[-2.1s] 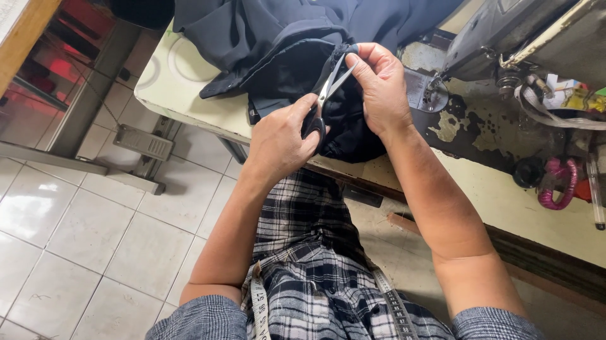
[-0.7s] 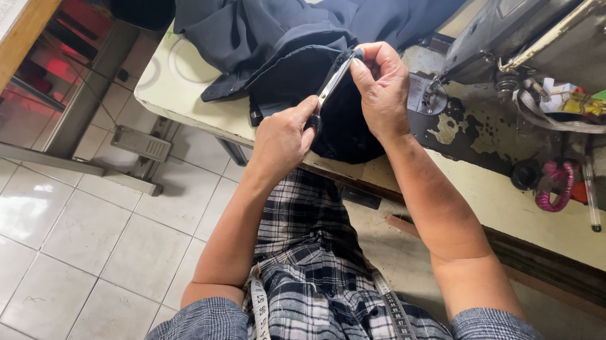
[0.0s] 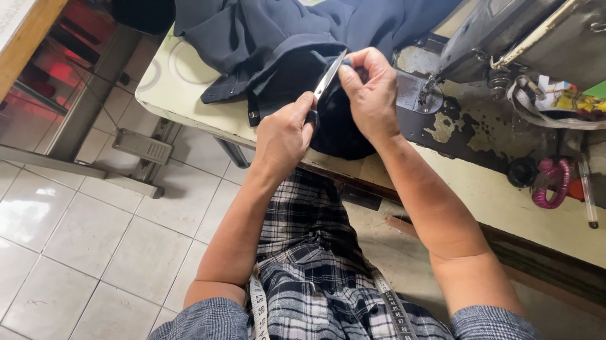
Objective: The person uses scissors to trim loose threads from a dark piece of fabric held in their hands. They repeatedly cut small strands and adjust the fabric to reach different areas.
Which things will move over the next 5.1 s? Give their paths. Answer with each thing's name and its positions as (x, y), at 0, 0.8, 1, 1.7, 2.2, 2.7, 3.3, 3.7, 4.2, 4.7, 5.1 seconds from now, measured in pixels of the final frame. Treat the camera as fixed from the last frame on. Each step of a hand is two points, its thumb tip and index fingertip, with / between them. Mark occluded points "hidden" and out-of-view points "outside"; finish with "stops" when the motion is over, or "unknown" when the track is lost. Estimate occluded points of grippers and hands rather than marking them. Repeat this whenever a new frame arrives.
black-handled scissors: (317, 95) (329, 57) (313, 44) (307, 45) (292, 51) (315, 111) (317, 108) (322, 108) (288, 73) (329, 58) (319, 52)
left hand: (306, 123)/(312, 109) (312, 86)/(323, 50) (319, 60)/(318, 42) (325, 69)/(318, 52) (321, 73)/(301, 54) (330, 140)/(310, 125) (332, 137)/(313, 124) (329, 133)/(323, 117) (314, 103)/(298, 87) (315, 85)/(325, 51) (318, 73)/(321, 47)
right hand: (344, 62)/(345, 69) (330, 74)/(338, 76) (330, 72)/(336, 75) (334, 73)/(339, 72) (336, 71)/(340, 71) (337, 69)/(339, 67) (337, 68)/(338, 66) (344, 64)/(350, 67) (332, 71)/(340, 70) stops

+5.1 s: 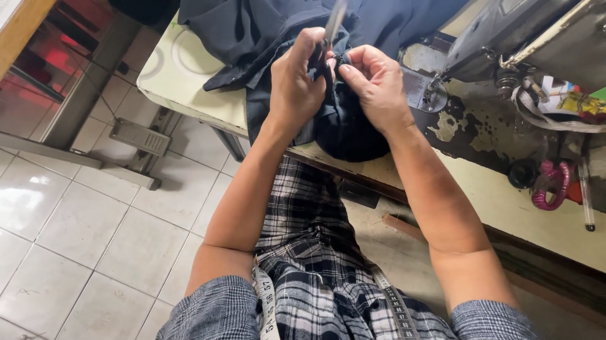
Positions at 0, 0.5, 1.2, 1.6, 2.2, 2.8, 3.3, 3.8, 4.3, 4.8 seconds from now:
black-handled scissors: (328, 44) (301, 42) (317, 110) (318, 109) (322, 105) (294, 80) (314, 44) (330, 57) (307, 40) (316, 109)
left hand: (325, 66)/(330, 40) (332, 62)/(313, 48) (336, 138)/(310, 130) (335, 137)/(309, 130) (327, 131)/(317, 123) (311, 104)/(305, 89) (319, 61)/(315, 44) (314, 85)/(324, 49) (330, 74)/(313, 50) (325, 138)/(311, 120)

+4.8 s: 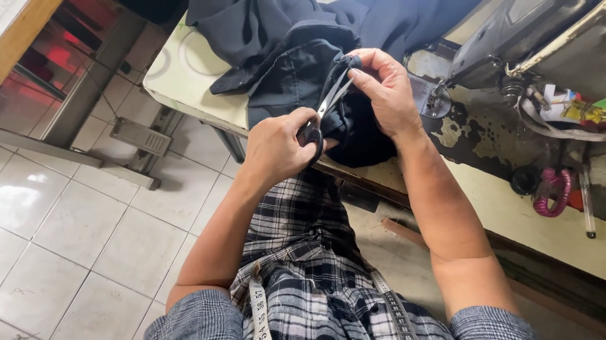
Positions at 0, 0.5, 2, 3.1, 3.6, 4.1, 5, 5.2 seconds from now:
black-handled scissors: (321, 113) (321, 112) (326, 105) (318, 46) (325, 111) (324, 108) (327, 105) (331, 104)
left hand: (329, 142)/(316, 125) (333, 141)/(318, 125) (339, 135)/(318, 124) (330, 72)/(327, 52) (331, 140)/(318, 122) (331, 138)/(317, 119) (328, 133)/(322, 118) (317, 136)/(328, 112)

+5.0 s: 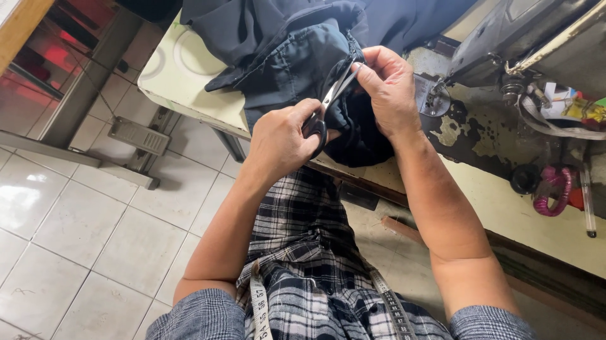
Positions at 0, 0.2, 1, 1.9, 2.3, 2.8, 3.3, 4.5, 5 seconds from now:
black-handled scissors: (325, 104) (329, 103) (447, 177) (453, 154) stops
left hand: (326, 133)/(320, 117) (315, 135)/(326, 110) (423, 194)/(427, 165) (338, 70)/(328, 60) (321, 67)/(323, 63) (326, 64)/(328, 64) (340, 67)/(328, 80) (333, 67)/(315, 65) (334, 71)/(322, 72)
right hand: (353, 63)/(352, 63) (357, 61)/(357, 62) (333, 74)/(342, 71) (345, 63)/(346, 65) (336, 70)/(344, 75) (345, 66)/(346, 71) (355, 57)/(353, 58) (361, 65)/(351, 69) (350, 70)/(352, 71)

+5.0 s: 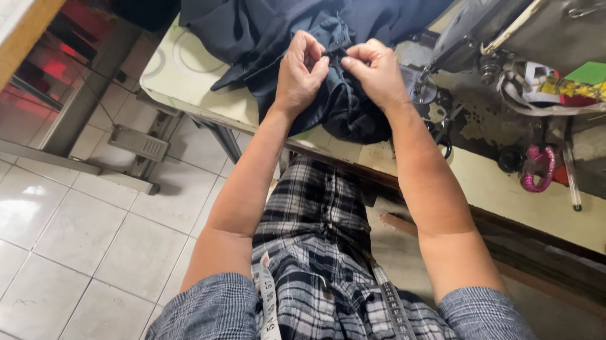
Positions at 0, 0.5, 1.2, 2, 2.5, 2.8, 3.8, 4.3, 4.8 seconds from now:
dark navy garment: (308, 42) (297, 39) (299, 41) (300, 42) (294, 46) (311, 46) (331, 41) (316, 38) (314, 37)
left hand: (327, 58)/(316, 58) (319, 63)/(318, 57) (338, 59)/(345, 51) (327, 47)/(329, 56) (339, 75)/(333, 80) (311, 72)/(305, 39) outside (363, 24)/(361, 30) (359, 41)/(356, 32)
right hand: (342, 59)/(344, 60) (353, 68)/(355, 69) (354, 50)/(346, 44) (339, 63)/(346, 46) (344, 64)/(354, 59) (360, 45)/(369, 45) (389, 21)/(395, 19) (371, 34)/(377, 30) (368, 33)/(367, 36)

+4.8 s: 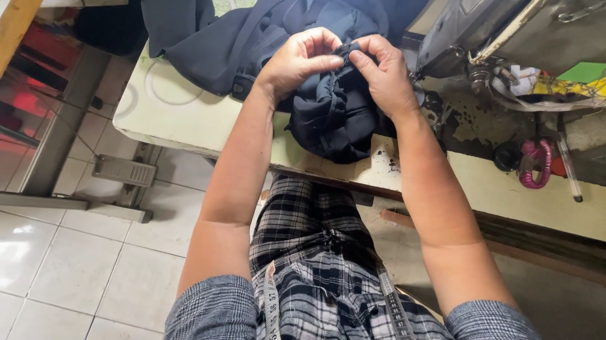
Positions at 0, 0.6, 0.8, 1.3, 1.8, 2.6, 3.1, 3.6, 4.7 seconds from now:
black-handled scissors: (439, 130) (439, 130) (439, 130) (439, 130) (445, 128) (377, 111) (329, 99) stops
dark navy garment: (295, 61) (296, 58) (295, 55) (296, 58) (290, 72) (283, 72) (283, 61) stops
left hand: (342, 61)/(338, 52) (344, 55)/(334, 50) (341, 56)/(335, 49) (332, 59)/(331, 48) (432, 138)/(436, 138) (445, 140)/(442, 157) (322, 126)/(319, 108) (321, 128)/(319, 103) (324, 123)/(328, 106)
right hand: (351, 52)/(350, 55) (346, 53)/(349, 51) (348, 52)/(348, 54) (343, 58)/(344, 56) (326, 67)/(333, 63) (341, 63)/(341, 62) (354, 56)/(351, 52) (353, 56)/(352, 56) (357, 55)/(354, 65)

